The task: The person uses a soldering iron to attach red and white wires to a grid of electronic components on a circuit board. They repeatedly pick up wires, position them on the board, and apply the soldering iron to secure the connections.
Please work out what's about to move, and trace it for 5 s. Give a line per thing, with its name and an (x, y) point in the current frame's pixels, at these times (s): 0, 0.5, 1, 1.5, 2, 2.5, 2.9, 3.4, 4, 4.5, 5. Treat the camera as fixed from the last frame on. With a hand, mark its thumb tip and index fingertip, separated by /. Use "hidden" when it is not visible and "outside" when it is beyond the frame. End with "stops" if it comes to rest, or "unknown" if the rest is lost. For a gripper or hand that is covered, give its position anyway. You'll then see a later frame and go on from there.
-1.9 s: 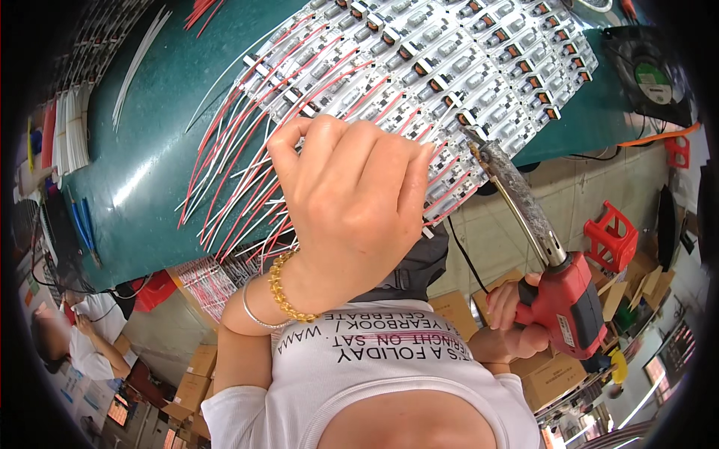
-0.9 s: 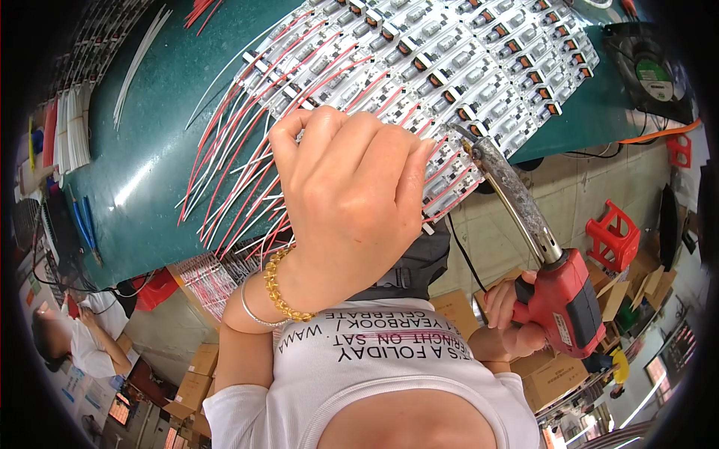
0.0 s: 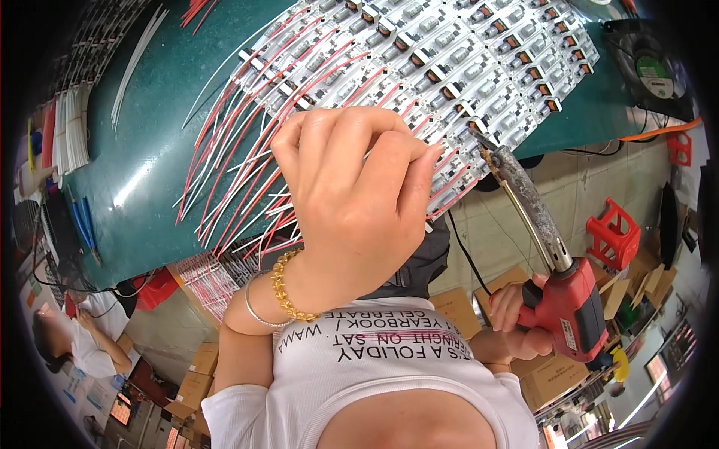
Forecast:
red soldering gun: (565, 283) (558, 278) (563, 281) (552, 277) (568, 285) (557, 287) (550, 287) (549, 287) (559, 292) (556, 294) (553, 297)
left hand: (411, 148)/(411, 150) (395, 145)/(392, 145) (402, 158)/(399, 160) (411, 158)/(409, 161) (411, 160)/(409, 163) (409, 190)/(410, 197) (406, 192)/(408, 197) unknown
right hand: (543, 362)/(533, 270) (546, 359)/(533, 268) (545, 360)/(536, 273) (541, 360)/(532, 276) (544, 365)/(536, 281) (539, 360)/(527, 278) (537, 354)/(523, 279) (531, 358)/(522, 282) (535, 367)/(532, 286) unknown

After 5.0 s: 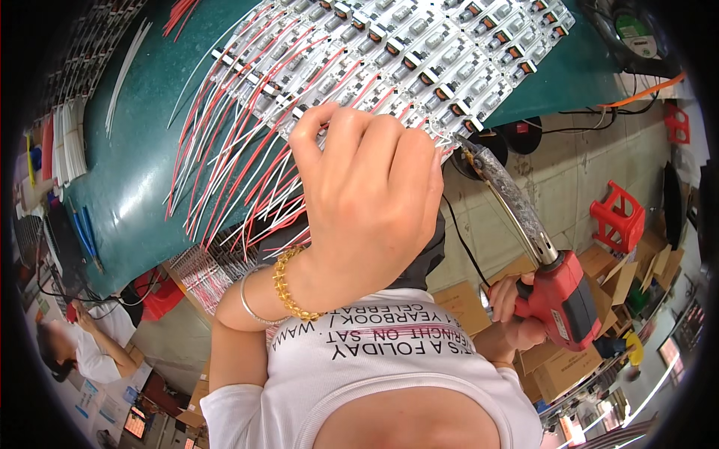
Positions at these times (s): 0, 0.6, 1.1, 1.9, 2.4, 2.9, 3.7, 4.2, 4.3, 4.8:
red soldering gun: (555, 277) (546, 277) (567, 276) hidden (635, 128) (608, 150) (498, 15) (476, 15) (475, 18) (492, 25)
bunch of loose white wires: (125, 71) (125, 71) (125, 71) (125, 71) (150, 48) (121, 48) (197, 52) (168, 80) stops
left hand: (417, 152)/(419, 159) (415, 154)/(420, 161) (402, 164)/(406, 168) (157, 133)/(139, 112) (145, 64)/(148, 48) (111, 60)/(114, 65) (249, 1)/(237, 10) (260, 6)/(249, 14) stops
right hand: (537, 356)/(527, 275) (534, 342)/(522, 271) (541, 346)/(534, 258) unknown

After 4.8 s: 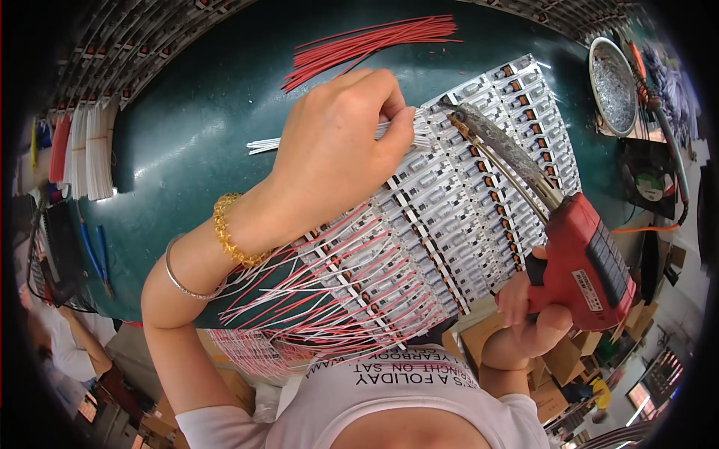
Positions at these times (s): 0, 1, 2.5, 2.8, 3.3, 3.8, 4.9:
red soldering gun: (571, 224) (567, 236) (571, 252) (573, 260) (554, 261) (559, 263) (565, 279)
bunch of loose white wires: (273, 145) (284, 146) (291, 155) (292, 168) (295, 169) (295, 171) (311, 187)
left hand: (405, 113)/(387, 113) (409, 126)/(402, 124) (419, 140)/(416, 140) (421, 150)/(419, 147) (420, 159)/(421, 158) (420, 159)/(421, 156) (428, 179)/(432, 178)
right hand: (565, 317)/(539, 239) (556, 325)/(531, 250) (563, 329)/(536, 258) (564, 336)/(536, 262) (547, 335)/(523, 277) (552, 336)/(526, 269) (551, 348)/(529, 282)

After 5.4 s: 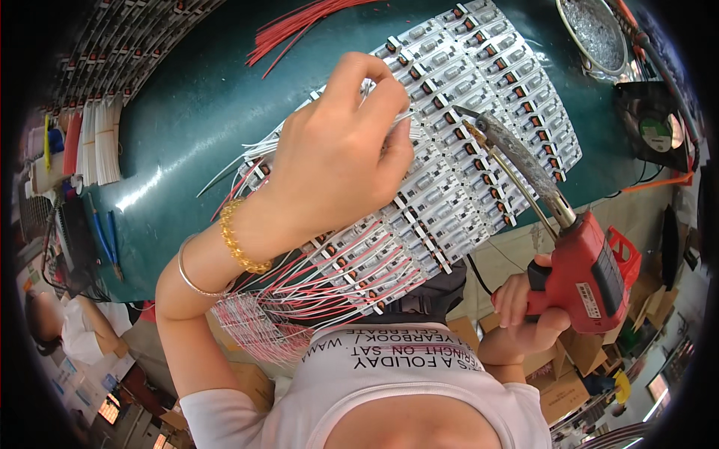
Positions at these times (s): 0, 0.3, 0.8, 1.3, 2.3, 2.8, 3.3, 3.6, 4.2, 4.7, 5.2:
red soldering gun: (577, 239) (567, 248) (561, 243) (568, 246) (569, 267) (552, 264) (566, 264) (575, 274) (552, 273) (568, 278) (555, 284)
bunch of loose white wires: (270, 145) (277, 160) (282, 167) (279, 157) (288, 158) (289, 157) (272, 163) (289, 166) (303, 166) (286, 172) (315, 179)
left hand: (392, 125)/(389, 121) (399, 135)/(397, 134) (404, 134)/(401, 135) (407, 133)/(409, 126) (420, 143)/(410, 148) (419, 144)/(409, 151) (413, 136)/(405, 141) (429, 157)/(418, 160) (432, 154)/(421, 162) (431, 155)/(421, 162) (440, 177)/(429, 190)
right hand: (567, 327)/(534, 242) (559, 333)/(535, 250) (551, 323)/(527, 255) (558, 328)/(531, 245) (549, 348)/(531, 263) (528, 335)/(524, 275) (547, 341)/(532, 261) (554, 352)/(535, 270) (537, 350)/(525, 277) (544, 351)/(532, 269) (542, 358)/(525, 284)

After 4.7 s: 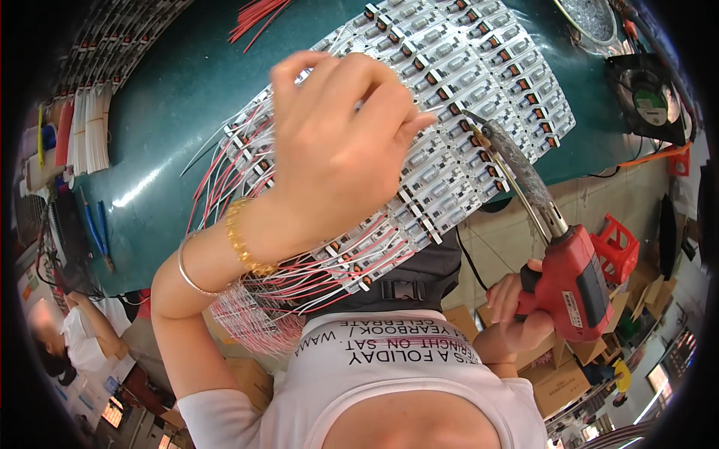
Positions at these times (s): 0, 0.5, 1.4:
red soldering gun: (567, 251) (554, 259) (567, 267)
bunch of loose white wires: (265, 137) (297, 146) (304, 147)
left hand: (415, 117)/(403, 122) (426, 143)/(415, 154) (432, 154)/(423, 158)
right hand: (545, 330)/(529, 245) (544, 339)/(522, 260) (549, 340)/(526, 258)

